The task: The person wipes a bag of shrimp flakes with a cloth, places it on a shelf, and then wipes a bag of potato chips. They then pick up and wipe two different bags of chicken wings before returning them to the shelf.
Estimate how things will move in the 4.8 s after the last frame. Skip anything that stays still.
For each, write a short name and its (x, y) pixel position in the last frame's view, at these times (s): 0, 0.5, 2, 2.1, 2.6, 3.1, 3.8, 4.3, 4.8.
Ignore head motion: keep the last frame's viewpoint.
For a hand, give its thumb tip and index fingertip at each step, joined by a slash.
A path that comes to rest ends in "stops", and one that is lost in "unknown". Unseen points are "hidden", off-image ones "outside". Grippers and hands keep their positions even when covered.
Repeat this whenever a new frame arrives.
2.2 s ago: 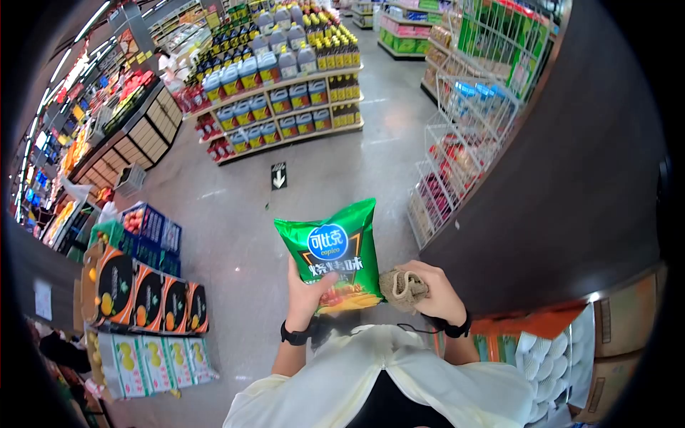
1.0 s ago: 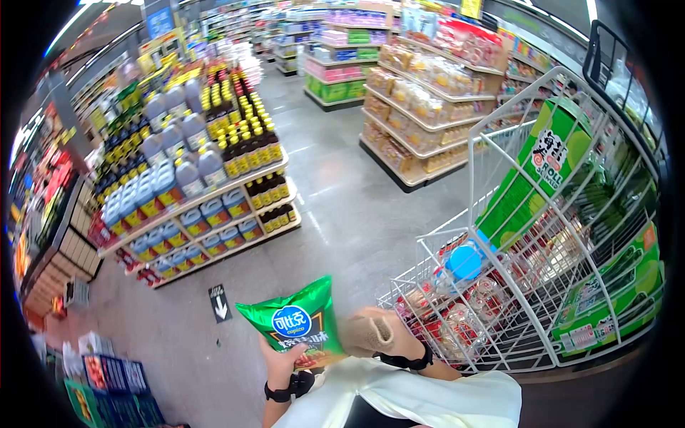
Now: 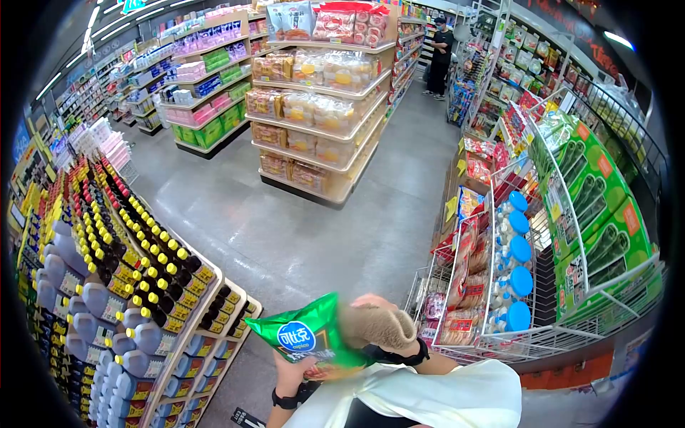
green bag of potato chips: (305, 339) (332, 222) (450, 127) (446, 123) (463, 104) (478, 106) (475, 94) (469, 94) (476, 90)
brown cloth: (377, 327) (391, 226) (474, 138) (470, 126) (479, 113) (494, 115) (490, 101) stops
left hand: (316, 354)/(287, 328) (340, 235)/(304, 216) (445, 116)/(442, 125) (442, 113)/(438, 119) (458, 98)/(456, 96) (473, 102)/(472, 100) (471, 90)/(470, 90) (465, 89)/(467, 92) (472, 85)/(475, 89)
right hand: (357, 332)/(354, 301) (386, 233)/(381, 215) (462, 133)/(467, 129) (460, 122)/(463, 119) (472, 113)/(476, 111) (488, 113)/(491, 113) (484, 99)/(489, 101) (477, 96)/(480, 97) (483, 96)/(485, 96)

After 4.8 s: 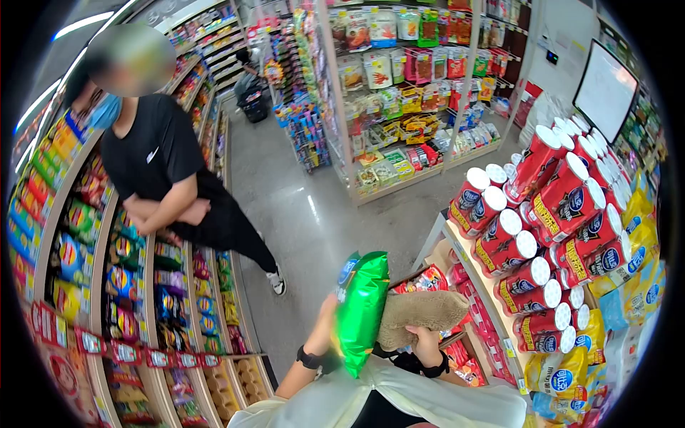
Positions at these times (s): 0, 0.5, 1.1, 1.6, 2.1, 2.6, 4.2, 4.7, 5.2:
green bag of potato chips: (361, 308) (400, 236) (303, 143) (260, 117) (250, 94) (230, 97) (214, 87) hidden hidden
brown cloth: (421, 316) (438, 275) (318, 134) (271, 108) (261, 79) (245, 88) hidden hidden hidden
left hand: (332, 294)/(350, 294) (386, 213)/(399, 216) (294, 133)/(308, 134) (247, 112)/(254, 118) (246, 95)/(239, 96) (228, 98)/(219, 104) (219, 91)/(209, 91) unknown
right hand: (405, 329)/(407, 309) (421, 282)/(433, 267) (305, 138)/(314, 129) (270, 112)/(269, 102) (258, 83)/(259, 74) (243, 92)/(240, 89) unknown

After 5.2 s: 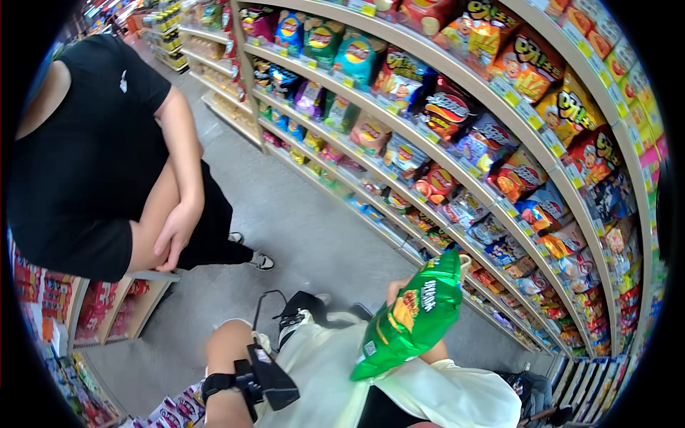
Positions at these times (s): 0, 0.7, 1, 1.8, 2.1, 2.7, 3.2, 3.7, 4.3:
green bag of potato chips: hidden hidden hidden hidden (426, 320) (490, 366) (501, 373) (540, 361) (566, 336)
brown cloth: hidden hidden hidden hidden (464, 314) (480, 389) (491, 390) (533, 369) (560, 347)
left hand: outside outside outside outside (412, 340)/(420, 341) (512, 357)/(507, 362) (521, 362)/(517, 365) (551, 355)/(548, 355) (567, 339)/(565, 339)

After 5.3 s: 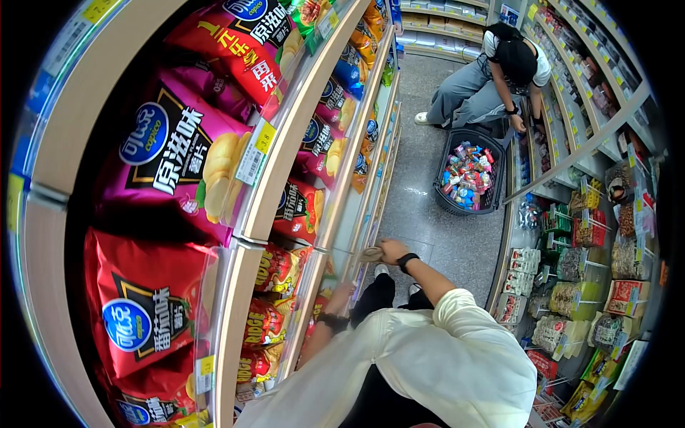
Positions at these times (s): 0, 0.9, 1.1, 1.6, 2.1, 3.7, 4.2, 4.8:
brown cloth: (371, 255) (399, 332) (387, 333) (402, 355) (386, 415) outside outside outside
left hand: (352, 281)/(354, 288) (363, 366)/(369, 366) (363, 399)/(370, 398) outside unknown
right hand: (380, 254)/(380, 247) (401, 340)/(403, 327) (387, 335)/(386, 327) (399, 352)/(397, 350) (385, 415)/(384, 413) outside unknown

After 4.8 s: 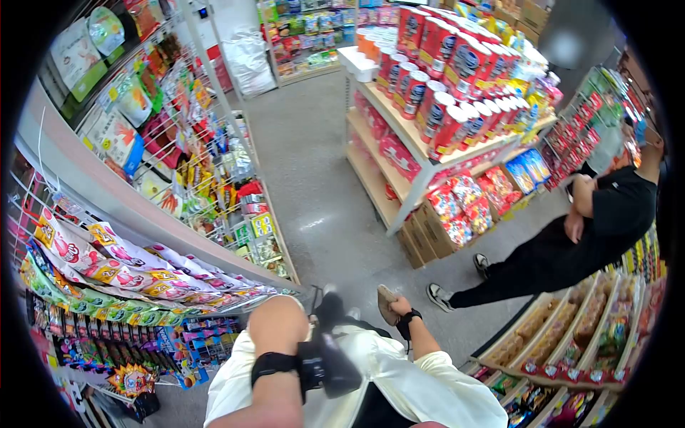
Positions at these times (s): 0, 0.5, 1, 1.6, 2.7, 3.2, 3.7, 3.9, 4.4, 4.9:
brown cloth: (387, 304) (399, 277) (363, 236) (321, 188) (317, 209) (328, 202) (314, 187) (303, 178) (159, 137) (204, 104)
white bag of chicken wings: hidden (106, 166) (106, 166) (106, 166) (106, 166) (106, 166) (106, 166) (107, 158) (119, 144) (165, 94)
right hand: (389, 305)/(388, 300) (401, 285)/(400, 283) (371, 219)/(368, 219) (321, 187)/(317, 190) (319, 203)/(315, 206) (329, 198)/(326, 201) (317, 182)/(313, 186) (302, 175)/(297, 179) (163, 128)/(159, 136) (207, 96)/(190, 105)

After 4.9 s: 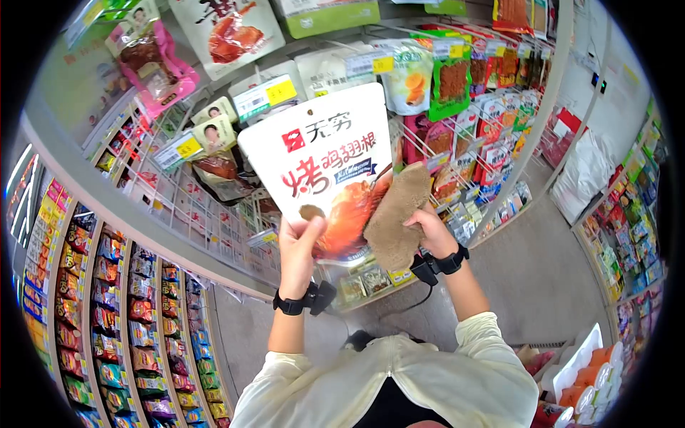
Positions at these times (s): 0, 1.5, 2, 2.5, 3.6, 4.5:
brown cloth: (397, 217) (564, 200) (588, 200) (612, 244) (643, 256) hidden
white bag of chicken wings: (326, 173) (558, 214) (581, 199) (616, 211) (657, 242) hidden
left hand: (317, 216)/(316, 208) (546, 222)/(548, 210) (577, 205)/(576, 196) (611, 213)/(609, 211) (652, 236)/(652, 235) unknown
right hand: (407, 218)/(394, 193) (567, 207)/(570, 192) (592, 212)/(596, 198) (611, 250)/(619, 245) (647, 261)/(645, 264) unknown

